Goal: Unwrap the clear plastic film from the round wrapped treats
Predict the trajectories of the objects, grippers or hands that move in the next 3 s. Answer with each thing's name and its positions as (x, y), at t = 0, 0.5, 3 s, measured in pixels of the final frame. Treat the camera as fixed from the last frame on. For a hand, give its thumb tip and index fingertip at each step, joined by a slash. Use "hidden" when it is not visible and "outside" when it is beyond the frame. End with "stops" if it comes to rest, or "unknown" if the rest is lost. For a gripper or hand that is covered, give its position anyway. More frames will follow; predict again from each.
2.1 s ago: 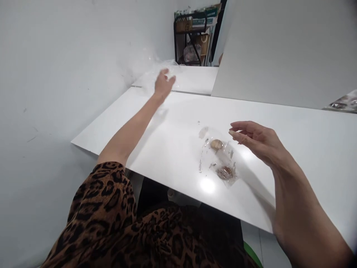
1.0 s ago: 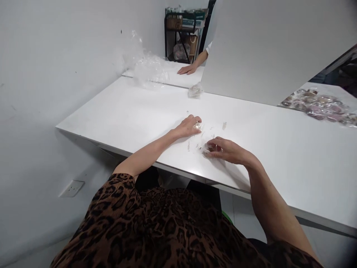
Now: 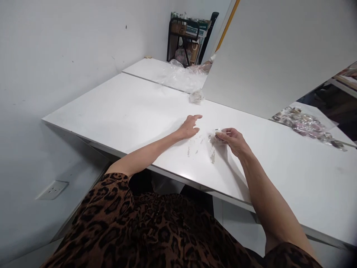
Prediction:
brown round wrapped treat: (215, 138) (204, 140) (199, 146)
clear plastic film: (196, 97) (199, 96) (217, 97)
left hand: (198, 130)/(202, 117) (201, 104)/(199, 94) (201, 113)/(201, 113)
right hand: (215, 132)/(222, 133) (209, 136)/(206, 129) unknown

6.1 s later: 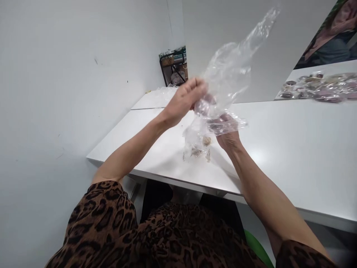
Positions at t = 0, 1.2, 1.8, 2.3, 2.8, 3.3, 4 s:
golden round wrapped treat: (207, 141) (207, 141) (206, 142) (213, 130) (217, 133) (218, 130) (218, 124)
brown round wrapped treat: (196, 152) (196, 152) (196, 152) (196, 152) (201, 154) (202, 157) (207, 176)
clear plastic film: (228, 78) (166, 88) (163, 93) stops
silvery round wrapped treat: hidden (199, 130) (198, 132) (194, 125) (192, 156) (195, 162) (195, 168)
left hand: (208, 84)/(209, 85) (179, 98)/(178, 97) (201, 138)/(198, 132) (198, 128)/(191, 125) (201, 153)/(199, 148) (202, 159)/(196, 153) (206, 177)/(204, 173)
right hand: (211, 116)/(214, 118) (213, 121)/(213, 120) (204, 143)/(210, 139) (207, 132)/(218, 129) (213, 134)/(220, 131) (211, 131)/(221, 129) (213, 123)/(221, 122)

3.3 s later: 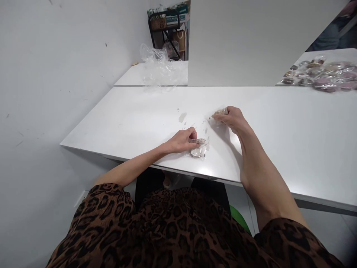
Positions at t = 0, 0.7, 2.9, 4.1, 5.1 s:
golden round wrapped treat: (218, 116) (221, 109) hidden hidden hidden
brown round wrapped treat: (200, 144) (204, 164) hidden hidden hidden
silvery round wrapped treat: (196, 152) (197, 159) hidden hidden hidden
clear plastic film: hidden hidden hidden (179, 91) (189, 106)
left hand: (200, 147)/(194, 141) (206, 167)/(203, 162) (206, 123)/(208, 120) (180, 109)/(176, 105) unknown
right hand: (210, 117)/(221, 115) (216, 107)/(224, 107) (293, 73)/(305, 74) (181, 98)/(182, 91) (198, 110)/(198, 102)

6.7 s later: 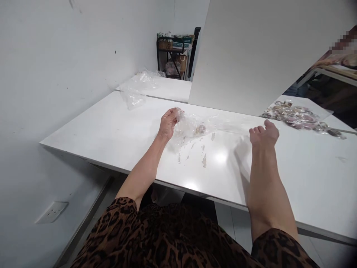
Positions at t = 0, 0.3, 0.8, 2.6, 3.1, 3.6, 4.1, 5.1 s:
clear plastic film: (201, 127) (189, 139) (189, 143) (177, 101) (175, 143) (143, 82) (139, 74) (145, 88)
golden round wrapped treat: (198, 131) (192, 139) (192, 139) (192, 139) (192, 139) (192, 139) (192, 139) (200, 144)
purple round wrapped treat: (202, 128) (196, 130) (196, 130) (210, 134) (211, 137) (209, 136) (209, 135) (212, 132)
left hand: (178, 107)/(179, 110) (186, 111)/(187, 122) (193, 121)/(191, 126) (150, 21)/(161, 41) (172, 153)/(169, 144) (138, 71)/(131, 73) (136, 74)/(133, 72) (208, 146)/(199, 143)
right hand: (266, 119)/(267, 122) (218, 120)/(221, 118) (213, 125)/(215, 122) (209, 129)/(208, 129) (214, 132)/(212, 132) stops

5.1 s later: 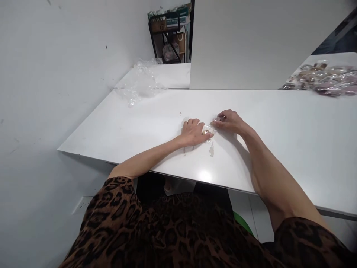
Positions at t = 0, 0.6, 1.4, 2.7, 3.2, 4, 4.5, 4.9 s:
golden round wrapped treat: (207, 132) (209, 116) (218, 110) hidden hidden hidden hidden hidden
clear plastic film bundle: hidden hidden hidden hidden hidden (183, 87) (176, 93) (183, 89)
left hand: (213, 134)/(204, 131) (216, 119)/(207, 114) (212, 118)/(203, 114) (211, 125)/(208, 122) (210, 124)/(208, 123) (212, 126)/(211, 124) (201, 116)/(201, 114) (198, 113)/(197, 110)

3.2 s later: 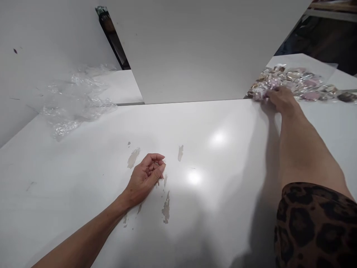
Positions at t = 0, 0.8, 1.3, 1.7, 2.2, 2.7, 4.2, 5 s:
clear plastic film bundle: hidden (118, 116) (117, 120) (121, 117) (99, 194) (110, 176) (44, 250) (112, 209)
left hand: (164, 165)/(164, 161) (167, 167)/(167, 161) (147, 157)/(148, 152) (143, 151)/(143, 146) (115, 141)/(139, 140) (140, 151)/(135, 141) (109, 140)/(107, 144) (128, 169)/(121, 162)
right hand: (267, 92)/(268, 92) (222, 116)/(221, 114) (130, 126)/(132, 109) (139, 105)/(141, 108) (141, 166)/(153, 148) (152, 159)/(164, 149) (121, 211)/(147, 199) (205, 131)/(198, 129)

